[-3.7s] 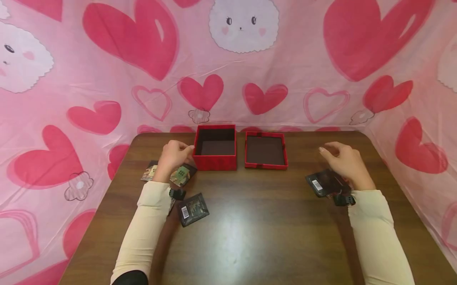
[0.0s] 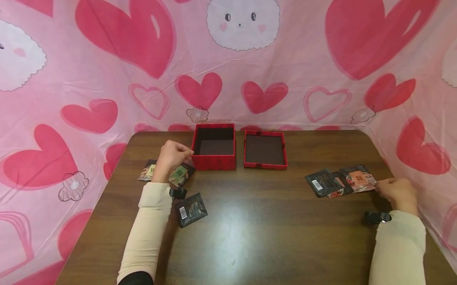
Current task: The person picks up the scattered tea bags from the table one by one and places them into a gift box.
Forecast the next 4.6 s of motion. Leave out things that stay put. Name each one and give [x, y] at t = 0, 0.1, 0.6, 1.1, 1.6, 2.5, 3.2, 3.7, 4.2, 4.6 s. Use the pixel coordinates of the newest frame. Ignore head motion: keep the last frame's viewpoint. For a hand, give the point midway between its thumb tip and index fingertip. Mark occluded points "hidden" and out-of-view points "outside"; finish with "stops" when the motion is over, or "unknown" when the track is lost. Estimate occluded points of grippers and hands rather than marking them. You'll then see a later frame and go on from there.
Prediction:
orange and black tea bag: [359, 179] [362, 178] [366, 165] [346, 153] [324, 146] [291, 134] [267, 130] [254, 129] [241, 129] [231, 130]
right hand: [385, 189] [385, 189] [385, 175] [364, 162] [340, 152] [309, 139] [286, 133] [273, 131] [258, 130] [247, 130]

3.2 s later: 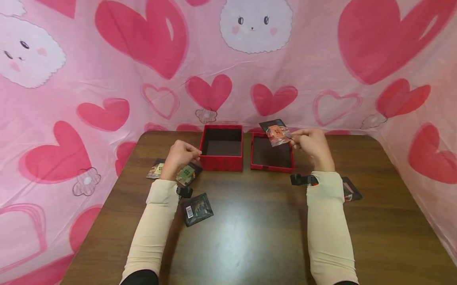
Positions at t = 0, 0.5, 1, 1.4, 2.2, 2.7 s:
orange and black tea bag: [276, 132] [263, 131] [249, 130] [239, 131] [224, 131] [229, 152]
right hand: [295, 136] [281, 133] [266, 132] [256, 132] [239, 135] unknown

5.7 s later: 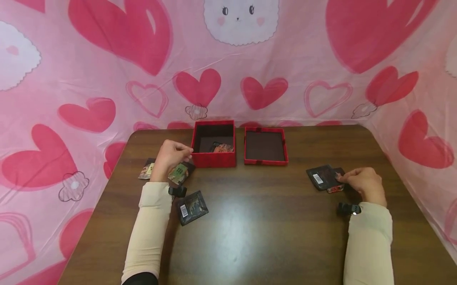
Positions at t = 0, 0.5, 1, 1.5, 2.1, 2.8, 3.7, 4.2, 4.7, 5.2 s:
black tea bag with barcode: [323, 177] [323, 178] [326, 177] [318, 161] [307, 142] [268, 131] [225, 133] [215, 133] [212, 148] [212, 148]

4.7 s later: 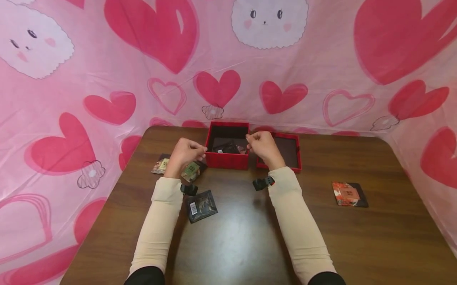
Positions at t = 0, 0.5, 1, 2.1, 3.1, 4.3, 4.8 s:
orange and black tea bag: [350, 195] [350, 195] [350, 195] [350, 195] [350, 195] [351, 193] [361, 173]
right hand: [247, 139] [273, 142] [309, 145] [380, 165] [368, 206] [368, 201] [379, 181]

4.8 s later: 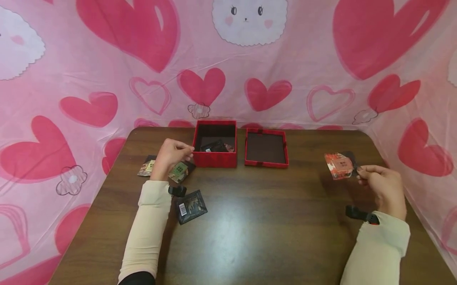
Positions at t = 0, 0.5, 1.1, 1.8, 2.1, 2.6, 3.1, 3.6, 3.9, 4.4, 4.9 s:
orange and black tea bag: [341, 165] [312, 154] [284, 142] [256, 134] [244, 133] [231, 130] [221, 130] [218, 127] [213, 147] stops
right hand: [360, 172] [331, 159] [302, 143] [271, 134] [260, 132] [246, 130] [236, 129] [232, 128] [231, 134] [235, 140] [234, 147]

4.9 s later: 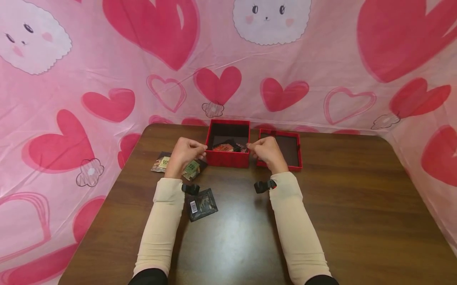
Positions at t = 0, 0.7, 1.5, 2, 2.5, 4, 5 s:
left hand: [205, 148] [205, 149] [194, 158] [193, 174] [192, 194] [187, 200] [190, 193]

